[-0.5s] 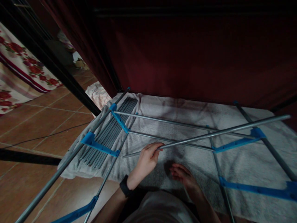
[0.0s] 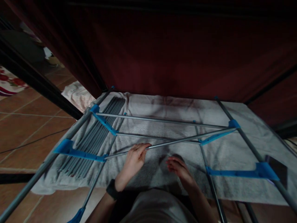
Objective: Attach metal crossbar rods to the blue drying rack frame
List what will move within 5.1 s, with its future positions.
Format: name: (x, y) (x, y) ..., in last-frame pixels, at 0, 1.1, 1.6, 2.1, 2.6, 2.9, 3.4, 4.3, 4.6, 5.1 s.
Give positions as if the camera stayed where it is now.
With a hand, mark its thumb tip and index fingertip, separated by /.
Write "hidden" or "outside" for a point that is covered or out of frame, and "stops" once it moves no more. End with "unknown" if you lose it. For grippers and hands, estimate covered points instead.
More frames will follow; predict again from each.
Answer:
silver metal crossbar rod: (166, 144) (156, 153) (164, 154) (171, 153) (173, 152) (173, 152) (171, 150) stops
left hand: (145, 150)/(152, 146) (143, 157)/(153, 152) (141, 155)/(147, 153) (137, 152)/(142, 152) (137, 150)/(141, 148) (136, 150)/(139, 148) (127, 146)/(129, 143) (129, 144)/(126, 142) (130, 144)/(128, 143) (131, 144)/(129, 144)
right hand: (173, 161)/(170, 160) (185, 156)/(183, 154) (190, 155)/(189, 153) (195, 156)/(194, 154) (197, 155)/(196, 156) (197, 154)/(196, 156) (195, 155)/(194, 156) (194, 154)/(193, 153) stops

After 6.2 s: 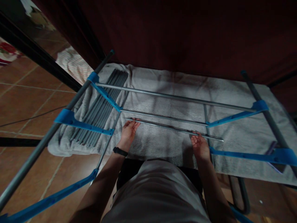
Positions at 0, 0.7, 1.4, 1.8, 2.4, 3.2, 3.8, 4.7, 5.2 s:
silver metal crossbar rod: (173, 129) (173, 129) (173, 129) (173, 129) (173, 128) (169, 127) (168, 127) (163, 125) (162, 125)
left hand: (135, 121)/(133, 121) (135, 121)/(132, 122) (136, 121)/(132, 122) (136, 121)/(132, 122) (135, 121)/(132, 122) (143, 122)/(140, 122) stops
right hand: (198, 134)/(198, 134) (198, 134)/(198, 134) (198, 134)/(198, 134) (198, 134)/(198, 134) (199, 134)/(199, 135) (195, 131)/(194, 135) (194, 132)/(194, 135) (193, 131)/(193, 131) (199, 133)/(198, 133)

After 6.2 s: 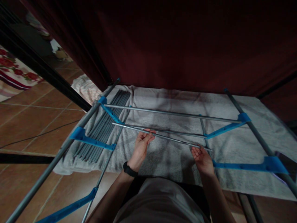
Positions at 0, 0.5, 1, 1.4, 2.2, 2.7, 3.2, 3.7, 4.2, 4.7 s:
silver metal crossbar rod: (162, 137) (149, 130) (132, 120) (124, 101) (178, 85) (193, 118) (178, 127) (174, 133) (175, 137) (171, 137)
left hand: (153, 134)/(150, 132) (159, 133)/(156, 129) (162, 133)/(160, 130) (157, 130)/(156, 124) (159, 133)/(159, 125) (159, 136)/(161, 131) (155, 137)/(158, 133) (154, 139)/(157, 136) (155, 142)/(158, 138) (145, 140)/(148, 137)
right hand: (200, 149)/(200, 147) (191, 147)/(191, 146) (179, 147)/(179, 147) (172, 149)/(170, 152) (181, 150)/(181, 148) (182, 150)/(183, 147) (186, 148)/(187, 145) (210, 136)/(207, 131) (219, 132)/(218, 129) (215, 134)/(215, 133)

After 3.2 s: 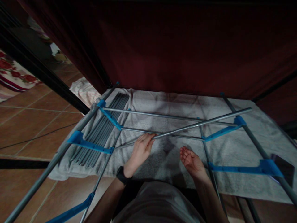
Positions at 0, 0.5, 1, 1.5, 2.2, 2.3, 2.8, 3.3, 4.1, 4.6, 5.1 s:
silver metal crossbar rod: (176, 131) (173, 136) (173, 140) (170, 140) (167, 143) (168, 143) (166, 144) (166, 145) (162, 141) stops
left hand: (153, 140)/(157, 136) (152, 143)/(156, 139) (153, 145)/(157, 142) (144, 143)/(146, 140) (141, 145)/(144, 143) (141, 145)/(144, 143) (139, 146)/(144, 144) (140, 147)/(145, 143) (130, 142)/(132, 139) (125, 139)/(124, 137) (121, 138)/(115, 136)
right hand: (185, 151)/(185, 148) (208, 140)/(205, 135) (216, 135)/(215, 132) (213, 137)/(212, 136) (206, 142)/(208, 141) (206, 142)/(208, 142) (200, 146)/(203, 145) (200, 146)/(202, 148) (199, 143)/(202, 144) (203, 142)/(205, 145) (202, 142)/(204, 143)

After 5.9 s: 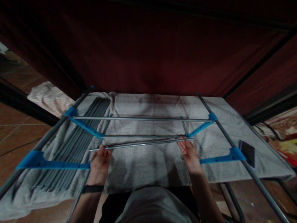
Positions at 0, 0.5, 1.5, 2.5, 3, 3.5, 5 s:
silver metal crossbar rod: (143, 144) (144, 145) (149, 147) (153, 147) (153, 147) (150, 147) (143, 142)
left hand: (104, 146)/(101, 152) (107, 148)/(104, 148) (104, 147)/(105, 146) (105, 146)/(107, 147) (104, 147)/(108, 146) stops

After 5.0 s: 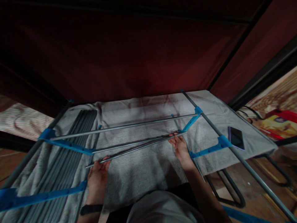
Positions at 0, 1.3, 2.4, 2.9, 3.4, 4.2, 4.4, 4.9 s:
silver metal crossbar rod: (137, 149) (138, 147) (139, 146) (142, 145) stops
left hand: (99, 161)/(101, 159) (99, 162)/(101, 159) (99, 161)/(100, 162) (100, 160)/(99, 163) stops
right hand: (175, 135)/(176, 136) (174, 132)/(175, 133) (174, 132)/(176, 134) (173, 133)/(176, 134) (171, 138)/(173, 137) (161, 143)/(163, 142) stops

